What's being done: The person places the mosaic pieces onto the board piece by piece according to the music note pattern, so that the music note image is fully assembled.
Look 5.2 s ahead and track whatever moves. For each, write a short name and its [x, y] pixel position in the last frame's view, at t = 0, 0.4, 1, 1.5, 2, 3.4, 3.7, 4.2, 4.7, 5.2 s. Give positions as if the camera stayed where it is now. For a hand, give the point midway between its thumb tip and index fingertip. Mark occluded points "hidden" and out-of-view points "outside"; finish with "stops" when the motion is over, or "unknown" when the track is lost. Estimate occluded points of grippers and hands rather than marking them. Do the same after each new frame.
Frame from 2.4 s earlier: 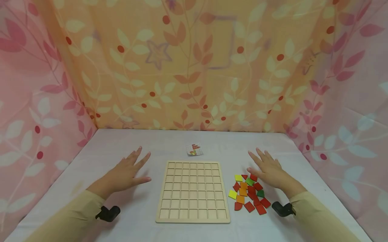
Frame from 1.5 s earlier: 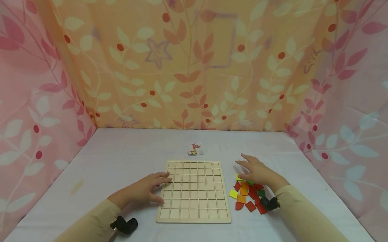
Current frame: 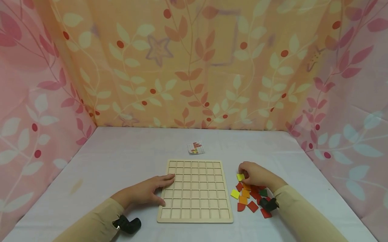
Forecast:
yellow square tile: [241, 177] [241, 177] [233, 169] [210, 164] [197, 162] [195, 164] stops
right hand: [240, 180] [240, 179] [232, 170] [211, 164] [199, 160] [198, 163] [206, 159] [229, 162] [242, 172] [247, 180]

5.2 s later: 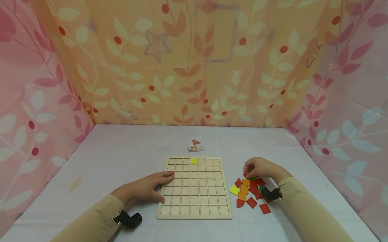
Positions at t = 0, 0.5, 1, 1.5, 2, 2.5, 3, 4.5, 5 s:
red triangle tile: [246, 175] [247, 175] [237, 167] [221, 159] [205, 158] [200, 160] stops
right hand: [246, 177] [246, 177] [238, 168] [222, 159] [206, 159] [200, 161] [201, 162] [230, 164] [241, 179]

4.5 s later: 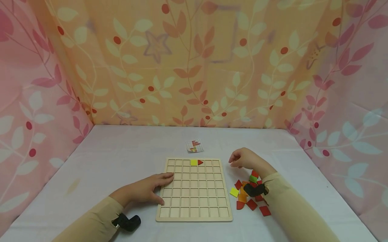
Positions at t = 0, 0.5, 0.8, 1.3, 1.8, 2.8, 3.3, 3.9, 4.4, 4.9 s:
orange square tile: [245, 184] [245, 184] [246, 184] [245, 184] [230, 171] [195, 166] stops
right hand: [230, 165] [242, 181] [246, 186] [245, 184] [230, 170] [195, 165] [194, 168] [195, 167] [211, 163] [230, 167]

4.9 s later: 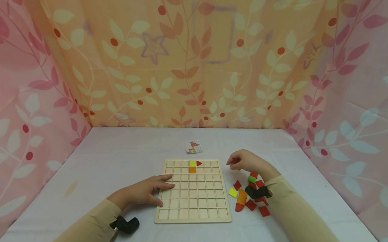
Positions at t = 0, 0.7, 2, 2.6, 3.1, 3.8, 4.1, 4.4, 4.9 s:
orange square tile: [243, 194] [243, 194] [234, 178] [206, 167] [201, 169] stops
right hand: [229, 167] [242, 190] [233, 178] [205, 165] [200, 166] [200, 169] [203, 167] [213, 165] [231, 172]

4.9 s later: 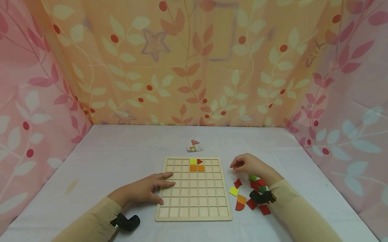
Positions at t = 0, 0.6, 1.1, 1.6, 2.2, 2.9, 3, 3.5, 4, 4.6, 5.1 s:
red triangle tile: [238, 182] [238, 182] [243, 182] [241, 177] [224, 166] [208, 167] stops
right hand: [232, 171] [239, 184] [243, 186] [240, 180] [224, 167] [208, 167] [208, 167] [207, 169] [207, 170] [215, 164] [241, 166]

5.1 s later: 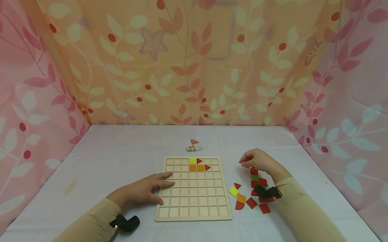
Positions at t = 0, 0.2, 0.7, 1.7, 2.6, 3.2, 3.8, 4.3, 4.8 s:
red square tile: [254, 171] [254, 171] [254, 171] [233, 166] [198, 171] [193, 175] stops
right hand: [240, 165] [248, 169] [255, 172] [234, 165] [198, 169] [192, 174] [193, 174] [202, 170] [227, 170]

